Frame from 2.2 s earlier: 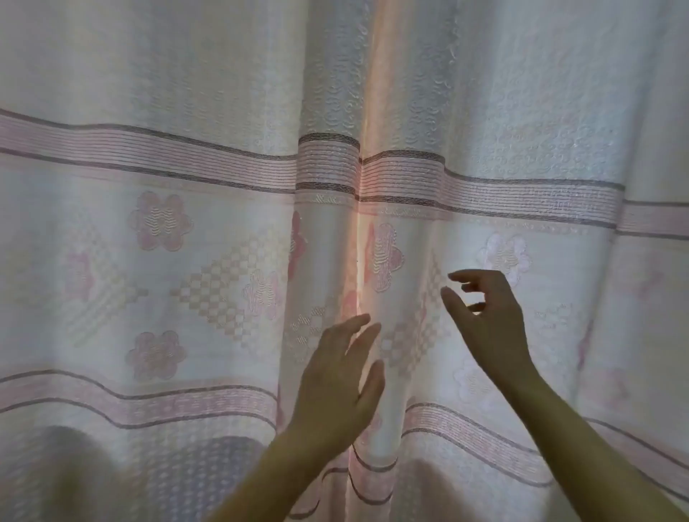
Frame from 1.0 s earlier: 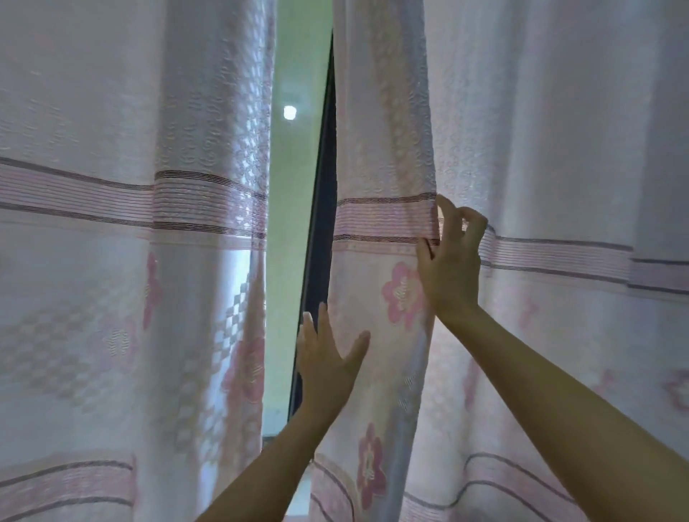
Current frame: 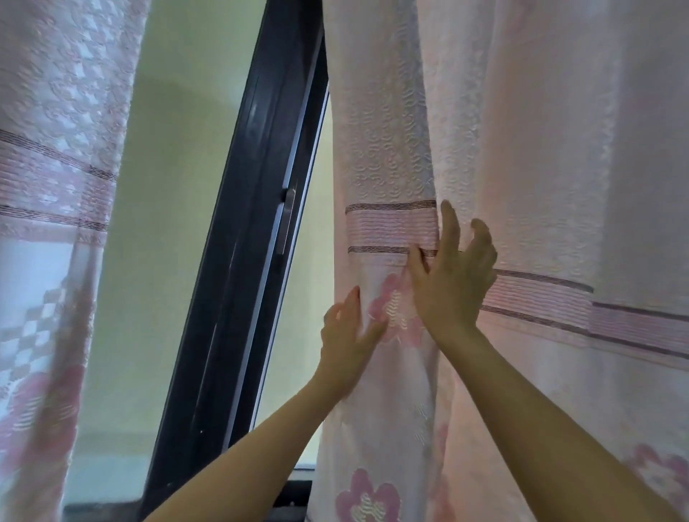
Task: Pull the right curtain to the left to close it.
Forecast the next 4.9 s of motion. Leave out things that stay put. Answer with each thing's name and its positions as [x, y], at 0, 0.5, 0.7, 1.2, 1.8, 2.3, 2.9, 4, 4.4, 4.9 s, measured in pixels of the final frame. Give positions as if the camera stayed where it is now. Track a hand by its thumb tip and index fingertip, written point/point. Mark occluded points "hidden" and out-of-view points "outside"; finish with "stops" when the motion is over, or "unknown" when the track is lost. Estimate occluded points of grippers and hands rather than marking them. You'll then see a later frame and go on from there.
pink floral curtain: [490, 269] [499, 276] [507, 278] [549, 294] [640, 364] [667, 359] [660, 352] outside outside outside
left hand: [397, 306]/[377, 281] [443, 339]/[389, 300] [464, 336]/[415, 307] [548, 358]/[489, 323] [655, 393]/[554, 356] [676, 397]/[570, 352] [660, 356]/[585, 321] outside outside/[651, 337] outside
right hand: [412, 244]/[445, 204] [463, 273]/[507, 246] [488, 281]/[528, 253] [595, 307]/[625, 276] outside outside outside [684, 376]/[671, 363] outside outside

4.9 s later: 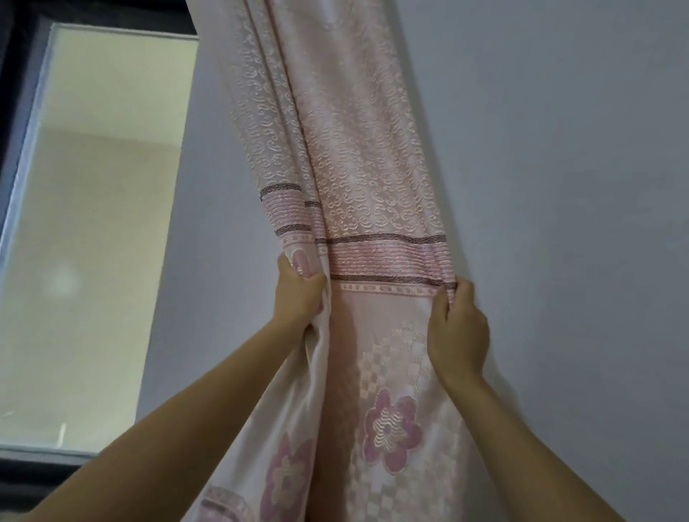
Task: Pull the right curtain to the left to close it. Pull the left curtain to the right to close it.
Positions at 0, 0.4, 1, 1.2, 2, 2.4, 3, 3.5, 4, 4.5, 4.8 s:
pink floral curtain: [355, 258] [465, 265] [551, 269] [562, 274] [377, 311] [318, 341] [272, 382] [209, 508] outside stops
left hand: [318, 278]/[305, 262] [466, 293]/[438, 273] [564, 263]/[529, 246] [574, 274]/[541, 249] [350, 333]/[334, 314] [282, 333]/[241, 312] [197, 457]/[197, 433] outside unknown
right hand: [443, 287]/[445, 282] [564, 259]/[565, 255] [639, 239]/[636, 236] [652, 234]/[651, 228] [435, 297]/[438, 290] [337, 314]/[361, 293] [237, 462]/[292, 421] outside unknown

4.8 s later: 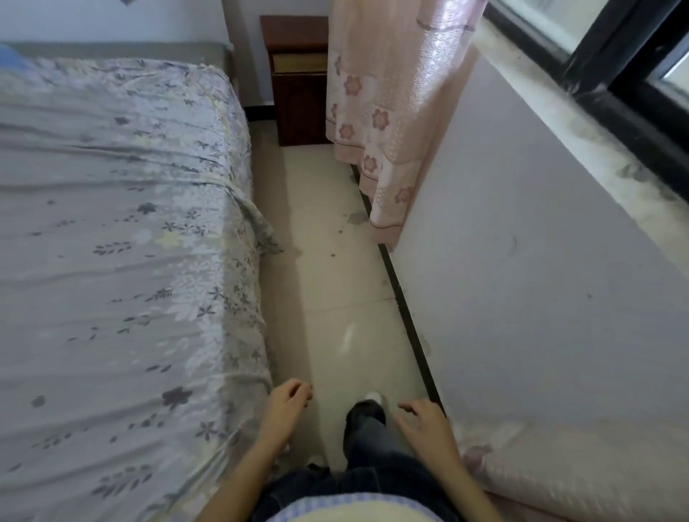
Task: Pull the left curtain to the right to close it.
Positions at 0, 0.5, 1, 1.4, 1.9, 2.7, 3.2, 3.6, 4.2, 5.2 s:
pink floral curtain: [393, 102] [393, 102] [393, 102] [393, 102] [393, 102] outside outside outside outside outside
left hand: [305, 387]/[313, 400] [336, 239]/[340, 250] [274, 147]/[281, 149] [317, 85]/[319, 95] [410, 2]/[408, 17] outside outside outside outside outside
right hand: [394, 411]/[397, 404] [391, 256]/[392, 254] [351, 171]/[355, 170] [387, 91]/[391, 83] [451, 15]/outside outside outside outside outside outside

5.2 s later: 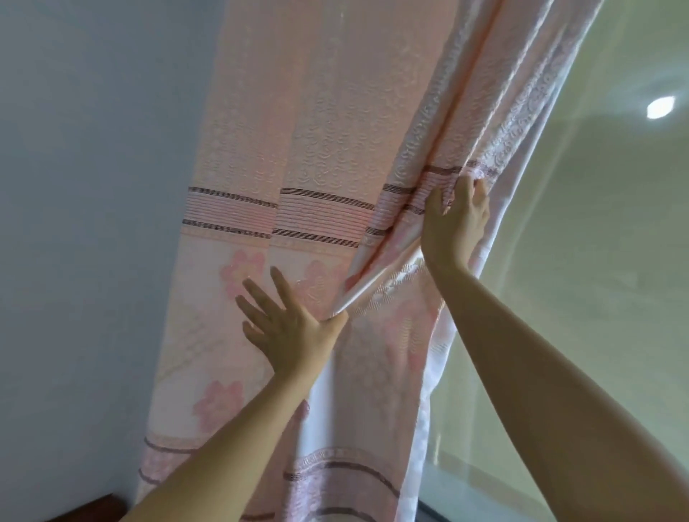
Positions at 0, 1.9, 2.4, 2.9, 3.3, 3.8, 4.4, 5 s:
pink floral curtain: [328, 253] [197, 221] [175, 217] [163, 217] [161, 215] [166, 221] [192, 258] [196, 307]
left hand: [342, 306]/[269, 266] [157, 233]/[152, 242] [139, 228]/[133, 235] [120, 231]/[117, 231] [119, 229]/[116, 227] [124, 240]/[128, 234] [145, 294]/[136, 297] [146, 352]/[142, 349]
right hand: [433, 186]/[439, 196] [180, 188]/[197, 177] [158, 182]/[176, 172] [144, 186]/[157, 188] [150, 185]/[158, 170] [146, 196]/[172, 189] [169, 219]/[193, 215] [195, 236]/[208, 234]

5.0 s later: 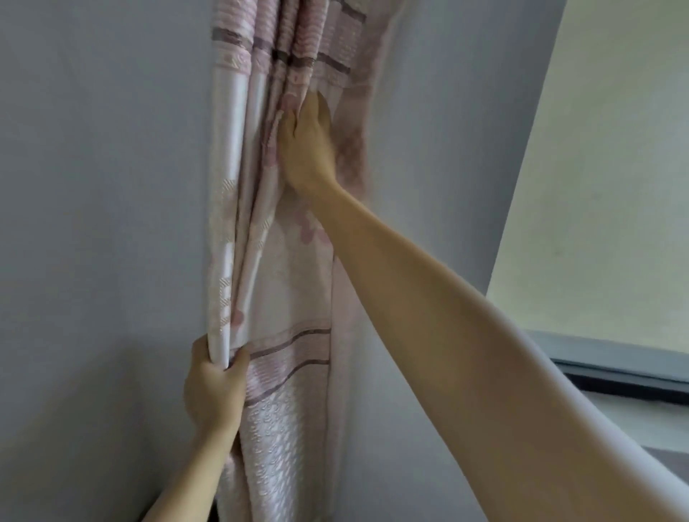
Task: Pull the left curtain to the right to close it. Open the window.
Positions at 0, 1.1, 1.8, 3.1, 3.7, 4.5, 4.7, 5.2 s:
pink floral curtain: [285, 248] [378, 398] [407, 475] hidden hidden hidden hidden hidden
left hand: [245, 342]/[227, 339] outside outside outside outside outside outside outside
right hand: [289, 112]/[296, 108] [375, 520]/[411, 474] outside unknown

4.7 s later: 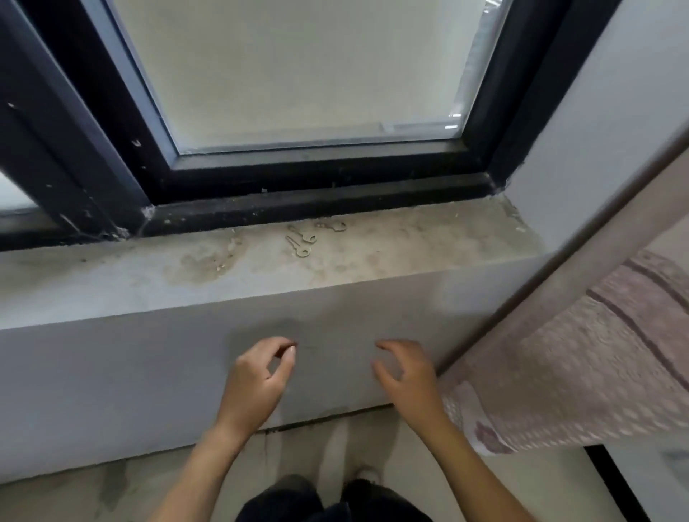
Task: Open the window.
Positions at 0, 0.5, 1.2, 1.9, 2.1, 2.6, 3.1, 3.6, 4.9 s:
black-framed window sash with handle: [312, 81] [312, 81] [312, 81] outside outside outside outside outside outside
left hand: [297, 345]/[301, 346] outside unknown
right hand: [370, 356]/[374, 342] [279, 73]/[283, 54] unknown

